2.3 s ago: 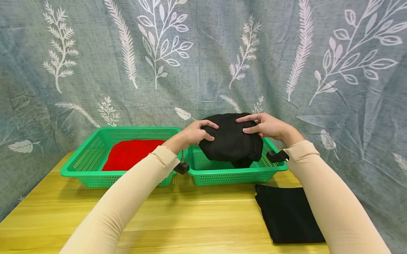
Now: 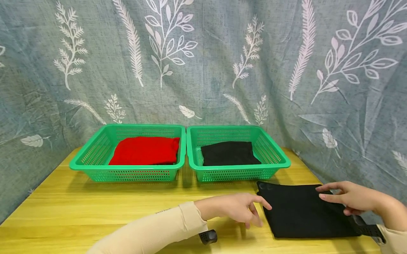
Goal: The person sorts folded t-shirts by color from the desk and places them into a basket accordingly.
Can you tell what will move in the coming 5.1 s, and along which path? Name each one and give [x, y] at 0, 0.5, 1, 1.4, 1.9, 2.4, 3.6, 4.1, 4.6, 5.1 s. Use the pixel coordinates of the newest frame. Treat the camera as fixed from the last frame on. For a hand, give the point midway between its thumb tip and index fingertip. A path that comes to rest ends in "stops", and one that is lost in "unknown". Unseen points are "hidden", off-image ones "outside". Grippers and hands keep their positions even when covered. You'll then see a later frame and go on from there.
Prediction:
black folded t-shirt with small print: [305, 210] [305, 210] [298, 211] [284, 214] [262, 218] [234, 221] [230, 221] stops
left hand: [269, 215] [275, 222] [268, 223] [253, 223] [232, 225] [205, 219] [211, 210] [213, 210] [215, 213] [209, 217]
right hand: [319, 188] [322, 193] [315, 197] [303, 201] [286, 203] [268, 207] [261, 212] [259, 212] [259, 212] [260, 215]

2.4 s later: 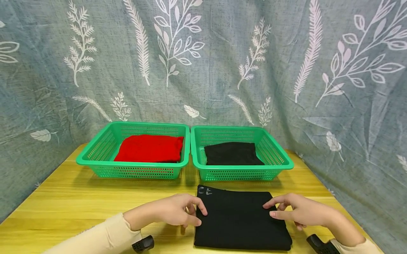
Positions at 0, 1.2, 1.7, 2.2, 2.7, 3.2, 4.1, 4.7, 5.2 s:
black folded t-shirt with small print: [239, 218] [237, 218] [237, 217] [237, 218] [234, 218] [232, 218] [238, 193] [245, 163] [245, 149]
left hand: [208, 217] [214, 209] [216, 208] [219, 212] [213, 215] [209, 214] [210, 191] [218, 161] [222, 147]
right hand: [271, 208] [264, 212] [262, 212] [262, 213] [262, 216] [262, 215] [272, 190] [276, 158] [272, 143]

